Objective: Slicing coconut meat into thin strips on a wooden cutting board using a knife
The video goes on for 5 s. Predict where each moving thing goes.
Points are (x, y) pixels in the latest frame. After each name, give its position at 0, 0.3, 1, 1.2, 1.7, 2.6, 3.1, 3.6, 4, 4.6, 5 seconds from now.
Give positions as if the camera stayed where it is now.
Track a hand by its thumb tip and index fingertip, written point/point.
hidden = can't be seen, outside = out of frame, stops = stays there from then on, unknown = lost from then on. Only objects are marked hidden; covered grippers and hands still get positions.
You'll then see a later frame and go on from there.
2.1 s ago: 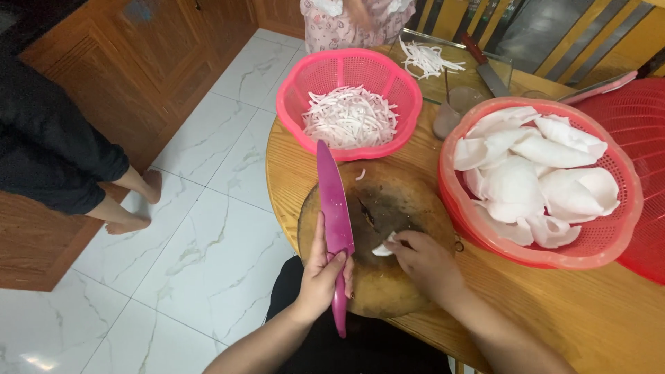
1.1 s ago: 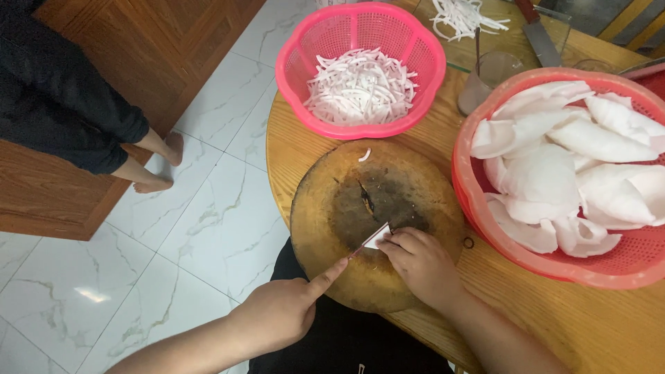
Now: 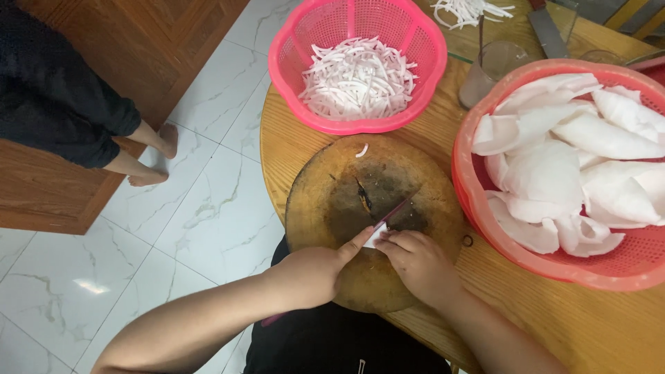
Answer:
purple knife: (362, 240) (352, 249) (345, 262) (347, 258) (357, 244) (342, 268) (354, 251) (352, 263) (346, 267) (347, 256) (345, 271)
left hand: (331, 278)/(373, 227) (320, 288)/(358, 239) (310, 305)/(346, 257) (311, 304)/(349, 251) (330, 285)/(368, 231) (312, 315)/(346, 260) (326, 289)/(365, 234) (324, 305)/(358, 254) (313, 313)/(349, 257) (325, 296)/(357, 239) (321, 314)/(352, 259)

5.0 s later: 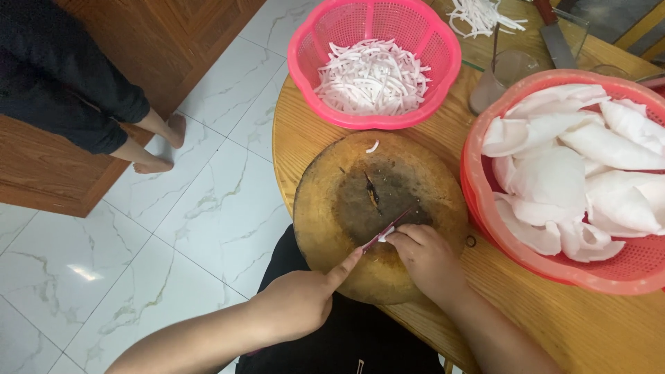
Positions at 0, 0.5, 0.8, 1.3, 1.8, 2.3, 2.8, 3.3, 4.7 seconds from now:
purple knife: (351, 258) (363, 244) (355, 248) (355, 259) (360, 252) (371, 250) (346, 234) (321, 217) (323, 218)
left hand: (325, 296)/(358, 247) (335, 282)/(374, 230) (337, 280)/(366, 232) (324, 296)/(362, 250) (346, 267)/(369, 227) (357, 267)/(380, 221) (343, 248)/(339, 200) (323, 231)/(304, 188) (324, 234)/(307, 188)
right hand: (392, 241)/(386, 237) (396, 245)/(385, 237) (392, 241)/(391, 240) (390, 241)/(389, 236) (391, 240)/(391, 233) (408, 215)/(391, 199) (404, 212)/(398, 206) (374, 102)/(389, 76) (390, 237)/(384, 232)

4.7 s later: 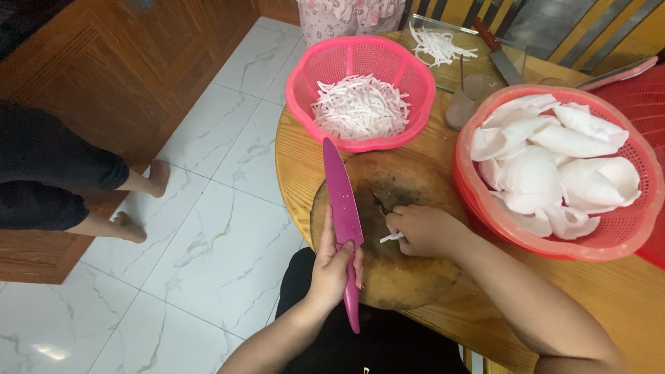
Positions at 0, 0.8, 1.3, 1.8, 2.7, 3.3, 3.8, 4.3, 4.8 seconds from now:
purple knife: (348, 231) (346, 228) (352, 228) (373, 236) (376, 236) (377, 236) (377, 235) stops
longer thin coconut strip: (392, 238) (381, 139) hidden hidden hidden hidden hidden hidden hidden
large curved coconut piece: hidden hidden hidden hidden hidden (546, 200) (559, 188) (617, 169) (410, 226)
left hand: (351, 245)/(328, 206) (350, 243)/(324, 205) (357, 244)/(332, 204) (375, 256)/(358, 212) (378, 258)/(363, 210) (378, 257)/(363, 210) (378, 257)/(364, 210) (379, 256)/(364, 209) (375, 254)/(359, 209)
right hand: (407, 241)/(399, 237) (385, 151)/(384, 143) (364, 109)/(343, 94) (563, 166)/(550, 152) (501, 167)/(512, 185) (547, 163)/(539, 159) (546, 211)/(566, 178) (657, 189)/(653, 152) (431, 222)/(430, 222)

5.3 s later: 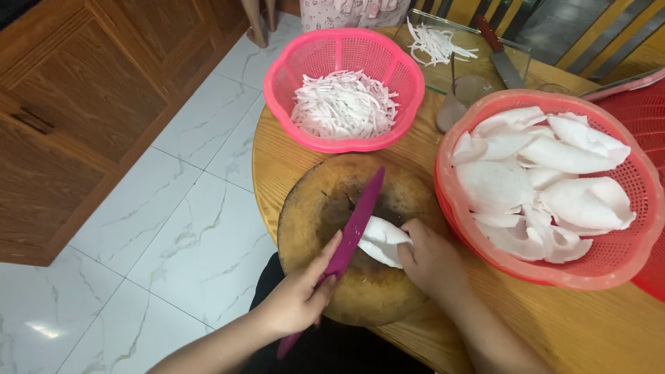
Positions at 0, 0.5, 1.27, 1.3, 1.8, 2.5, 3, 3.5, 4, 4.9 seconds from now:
purple knife: (340, 260) (343, 274) (355, 264) (356, 263) (369, 251) (337, 234) (346, 271) (349, 253) (340, 243) (337, 241)
left hand: (331, 281)/(340, 232) (316, 319)/(344, 268) (337, 297)/(369, 245) (338, 295)/(371, 243) (362, 273)/(378, 231) (327, 260)/(333, 212) (322, 297)/(361, 257) (339, 274)/(359, 231) (334, 264)/(341, 215) (330, 265)/(334, 214)
right hand: (405, 246)/(406, 236) (405, 247)/(408, 244) (402, 248)/(410, 247) (403, 249)/(410, 248) (403, 247)/(406, 242) (403, 237)/(420, 227) (404, 236)/(417, 237) (394, 254)/(391, 222) (386, 255)/(397, 218) (397, 254)/(391, 240)

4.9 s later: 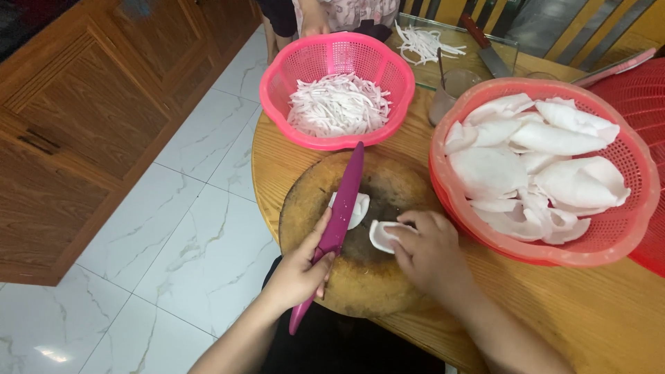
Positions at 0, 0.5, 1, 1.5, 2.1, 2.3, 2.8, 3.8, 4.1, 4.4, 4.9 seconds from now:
purple knife: (335, 234) (336, 248) (332, 272) (321, 291) (329, 284) (335, 278) (349, 255) (350, 266) (362, 250) (347, 255) (344, 272)
large curved coconut piece: (390, 236) (383, 229) (387, 247) stops
left hand: (329, 257)/(330, 208) (321, 273)/(345, 231) (302, 310)/(340, 264) (293, 329)/(338, 285) (299, 329)/(341, 274) (308, 317)/(349, 267) (317, 296)/(358, 243) (313, 313)/(356, 260) (327, 293)/(369, 237) (320, 293)/(355, 242) (320, 312)/(354, 263)
right hand: (395, 245)/(389, 231) (386, 257)/(368, 245) (398, 275)/(367, 261) (397, 277)/(370, 265) (398, 278)/(369, 263) (394, 274)/(367, 264) (394, 275)/(369, 263) (390, 275)/(370, 264) (397, 278)/(371, 266) stops

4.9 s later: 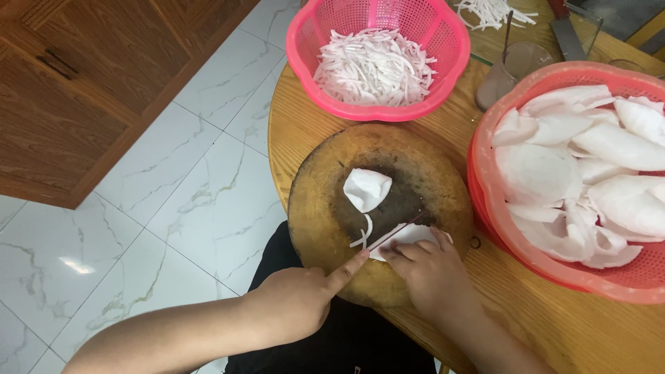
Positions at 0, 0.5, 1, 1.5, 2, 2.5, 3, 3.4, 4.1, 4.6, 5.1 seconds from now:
purple knife: (355, 261) (363, 253) (366, 244) (360, 258) (358, 259) (377, 244) (358, 248) (355, 259) (356, 255) (374, 241) (364, 251)
left hand: (324, 299)/(368, 252) (325, 293)/(374, 244) (332, 283)/(381, 230) (329, 298)/(371, 249) (324, 302)/(367, 250) (342, 281)/(394, 230) (327, 281)/(373, 228) (328, 297)/(369, 247) (320, 299)/(368, 242) (343, 275)/(390, 223) (333, 290)/(376, 238)
right hand: (411, 271)/(382, 250) (409, 271)/(382, 249) (411, 270)/(382, 250) (409, 271)/(382, 252) (410, 270)/(382, 251) (406, 268)/(386, 255) (396, 266)/(380, 247) stops

